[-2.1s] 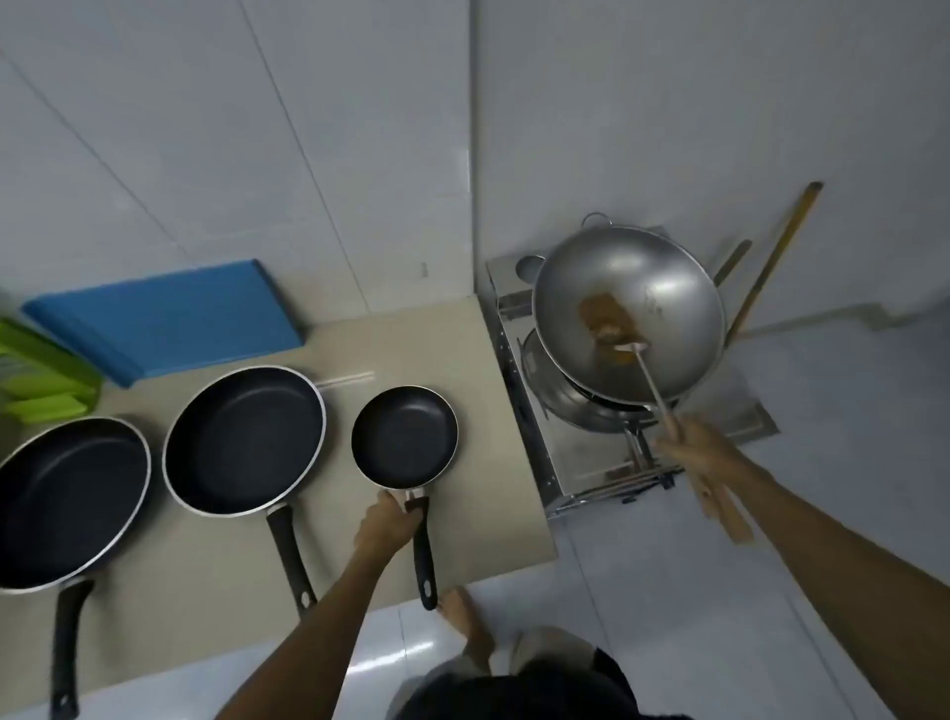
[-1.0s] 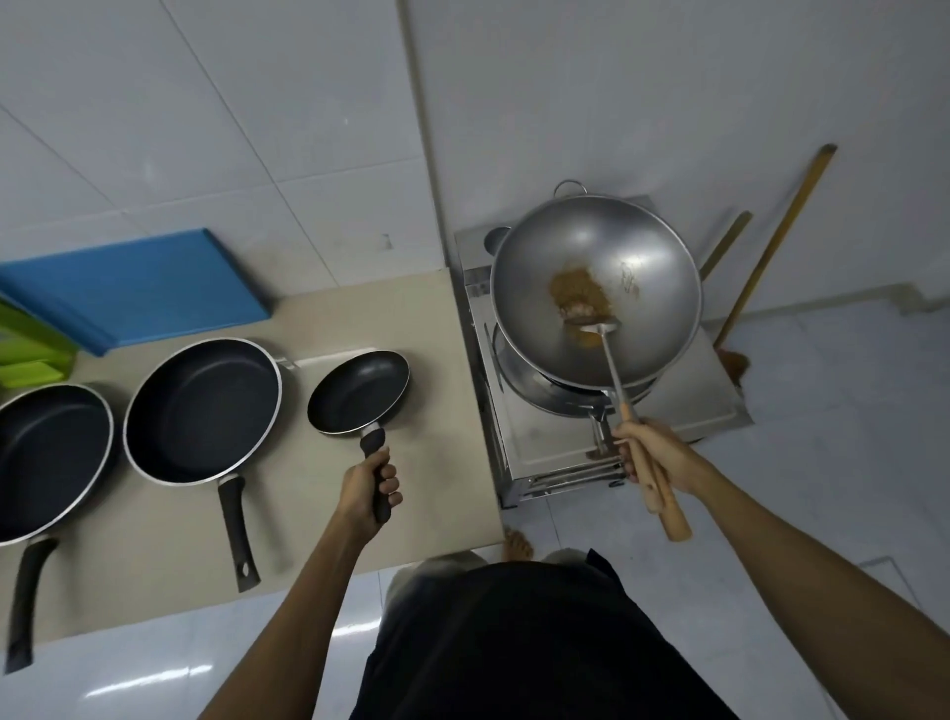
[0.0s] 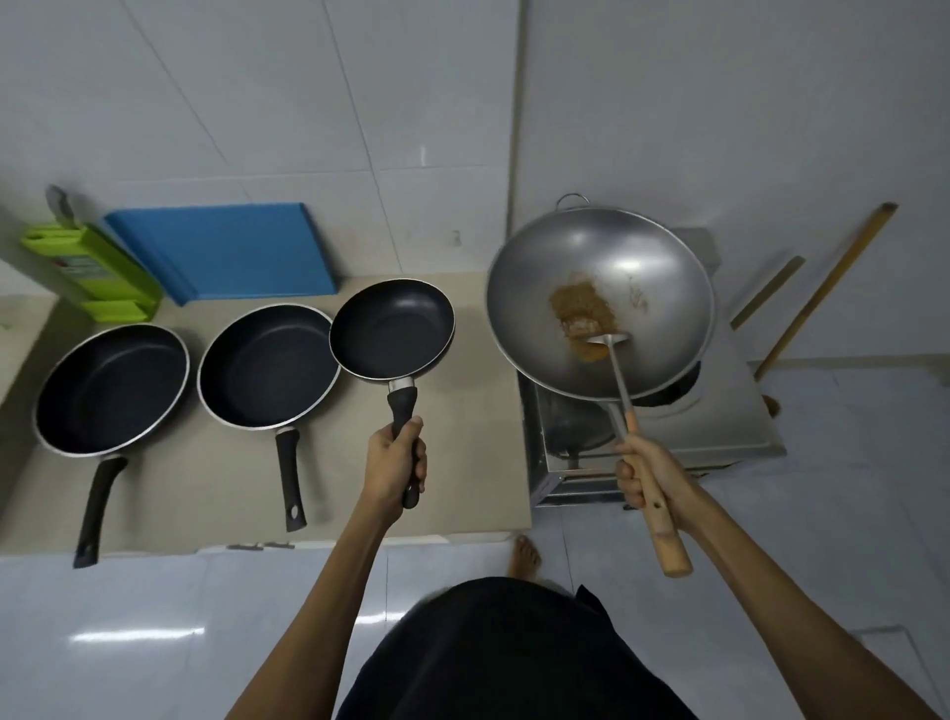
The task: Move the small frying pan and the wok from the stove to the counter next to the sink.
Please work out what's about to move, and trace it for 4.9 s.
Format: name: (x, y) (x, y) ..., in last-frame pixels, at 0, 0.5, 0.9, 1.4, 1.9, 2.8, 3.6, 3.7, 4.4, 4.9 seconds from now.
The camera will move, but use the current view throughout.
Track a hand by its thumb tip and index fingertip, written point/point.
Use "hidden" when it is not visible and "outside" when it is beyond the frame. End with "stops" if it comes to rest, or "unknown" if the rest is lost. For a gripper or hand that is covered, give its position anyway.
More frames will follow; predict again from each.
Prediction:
small black frying pan: (392, 330) (16, 457) outside outside outside outside outside outside outside outside
steel wok with wooden handle: (600, 304) (306, 321) (15, 352) outside outside outside outside outside outside outside
metal spatula with wooden handle: (628, 410) (359, 443) (86, 460) outside outside outside outside outside outside outside
left hand: (418, 421)/(416, 450) (87, 563)/(87, 595) outside outside outside outside outside outside outside outside
right hand: (616, 450)/(617, 458) (365, 485)/(359, 493) (117, 511)/(113, 517) outside outside outside outside outside outside outside

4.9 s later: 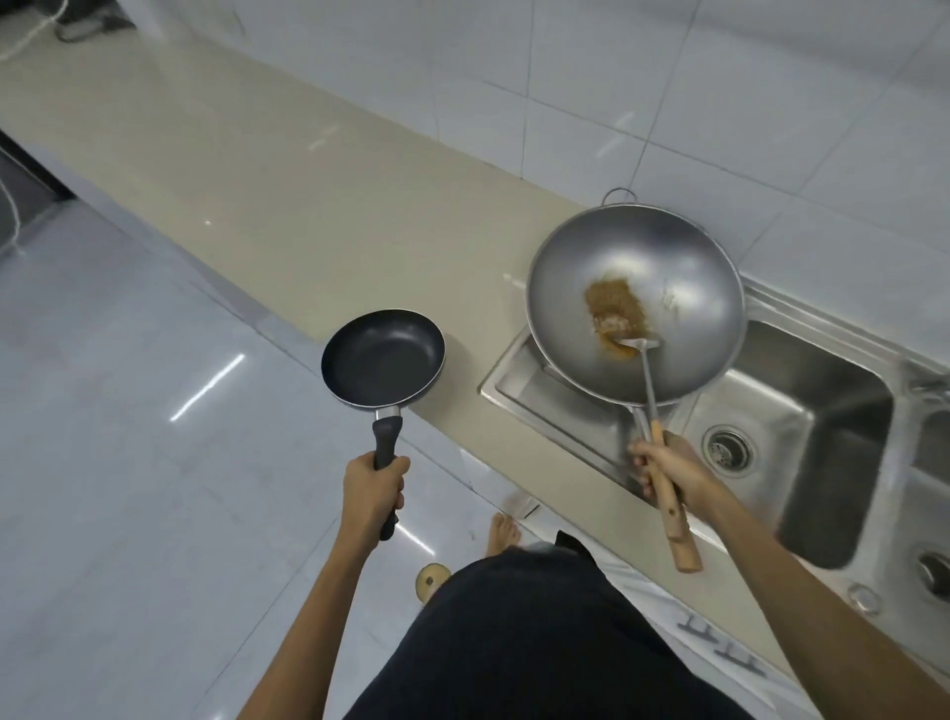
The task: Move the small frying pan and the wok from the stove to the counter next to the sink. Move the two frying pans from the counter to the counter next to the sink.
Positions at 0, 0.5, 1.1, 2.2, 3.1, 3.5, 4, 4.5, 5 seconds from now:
small black frying pan: (383, 359) (435, 279) (438, 219) (425, 205) (429, 220) (429, 220) hidden hidden hidden
steel wok with wooden handle: (635, 304) (640, 307) (656, 315) (659, 312) (637, 293) stops
metal spatula with wooden handle: (655, 417) (640, 416) (607, 409) (587, 401) (591, 380) (591, 380) (591, 380) hidden hidden
left hand: (401, 465)/(398, 478) (422, 377)/(418, 386) (404, 302)/(398, 305) (393, 286)/(385, 284) (590, 396)/(589, 351) (809, 573)/(810, 512) outside outside outside
right hand: (632, 450)/(637, 452) (613, 431)/(616, 434) (575, 414)/(581, 420) (550, 405)/(566, 417) (715, 530)/(745, 544) outside outside outside outside

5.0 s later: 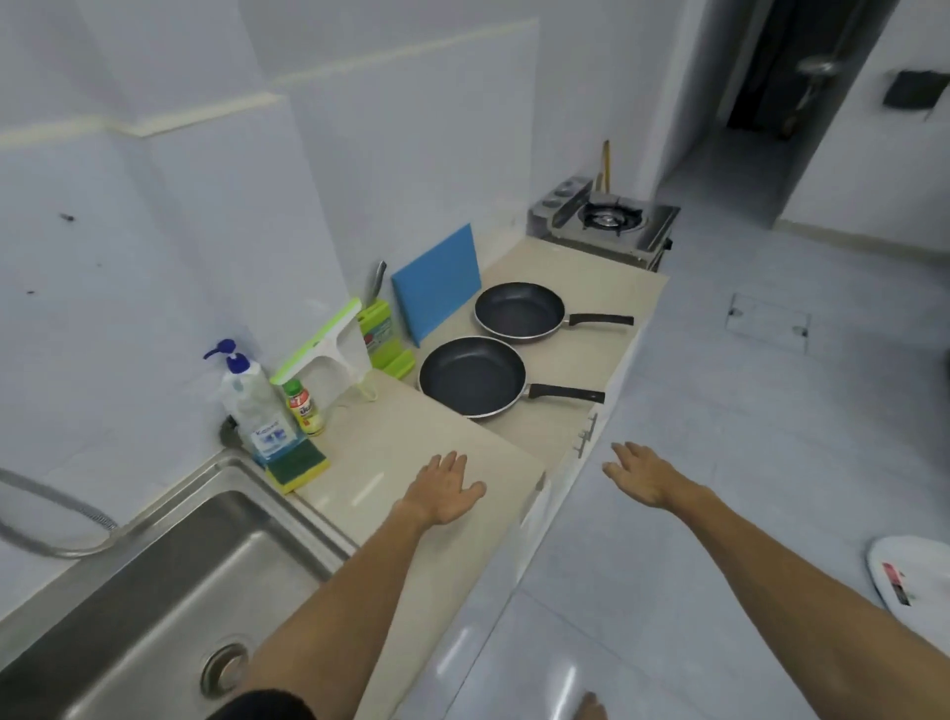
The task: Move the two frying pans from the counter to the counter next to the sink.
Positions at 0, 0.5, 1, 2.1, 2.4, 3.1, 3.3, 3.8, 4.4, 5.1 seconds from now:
medium black frying pan with silver rim: (472, 377) (472, 377) (472, 377) (470, 378) (468, 382) (472, 378) (476, 360) (451, 367) (410, 643) outside
large black frying pan with silver rim: (520, 310) (520, 310) (520, 310) (521, 307) (522, 305) (527, 297) (531, 279) (500, 281) (402, 419) outside
left hand: (480, 480)/(461, 451) (579, 402)/(554, 391) (574, 360)/(552, 365) (580, 374)/(547, 386) (570, 381)/(544, 393) (567, 381)/(563, 386) (575, 364)/(572, 371) (579, 368)/(579, 373) (621, 622)/(625, 622) outside
right hand: (608, 460)/(617, 441) (662, 386)/(664, 379) (619, 331)/(626, 328) (597, 320)/(584, 309) (592, 326)/(583, 317) (597, 324)/(605, 324) (603, 308)/(609, 306) (592, 298)/(581, 297) (552, 413)/(535, 413) (354, 663)/(342, 661)

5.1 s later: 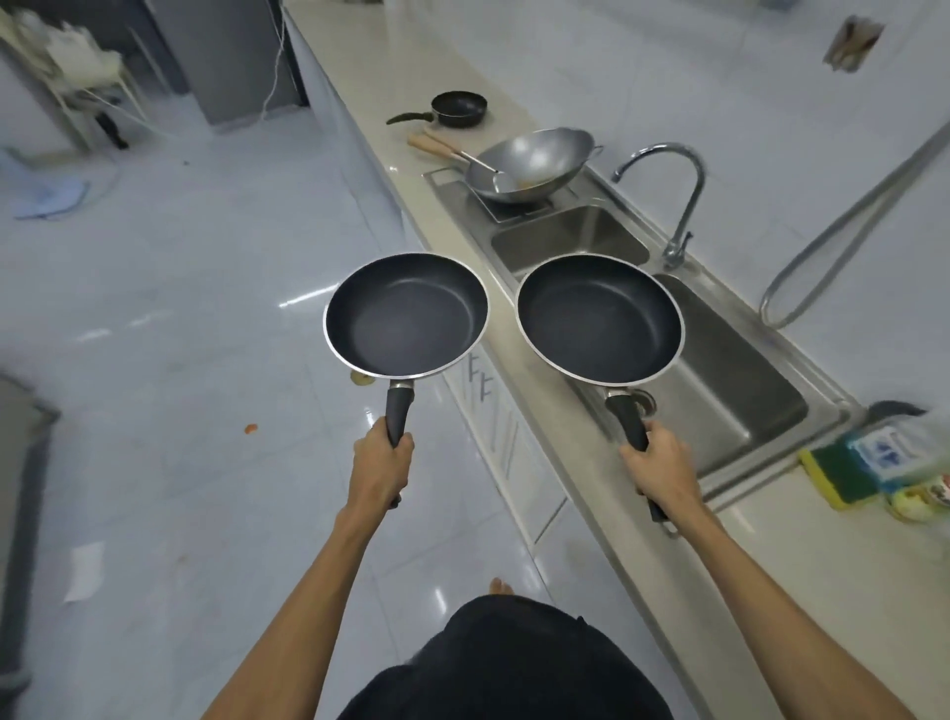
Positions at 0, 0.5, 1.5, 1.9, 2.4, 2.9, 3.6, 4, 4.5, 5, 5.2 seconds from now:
medium black frying pan with silver rim: (407, 315) (341, 229) (236, 110) (242, 66) (253, 51) (254, 23) (306, 12) (329, 8) (348, 6) (362, 7) (364, 8)
large black frying pan with silver rim: (600, 319) (514, 210) (369, 98) (356, 62) (355, 48) (357, 33) (381, 31) (389, 32) (399, 43) stops
left hand: (402, 438)/(402, 445) (353, 332)/(355, 335) (241, 184)/(243, 187) (245, 130)/(246, 132) (251, 103)/(253, 105) (240, 67)/(240, 69) (283, 46)/(283, 47) (303, 39)/(303, 41) (317, 33)/(317, 36) (330, 33)/(331, 38) (332, 35)/(333, 39)
right hand: (627, 449)/(631, 442) (550, 310)/(556, 304) (394, 169)/(397, 164) (378, 122)/(380, 119) (366, 100)/(371, 99) (347, 83)/(353, 79) (363, 70)/(368, 70) (365, 67)/(370, 66) (365, 73)/(373, 76) stops

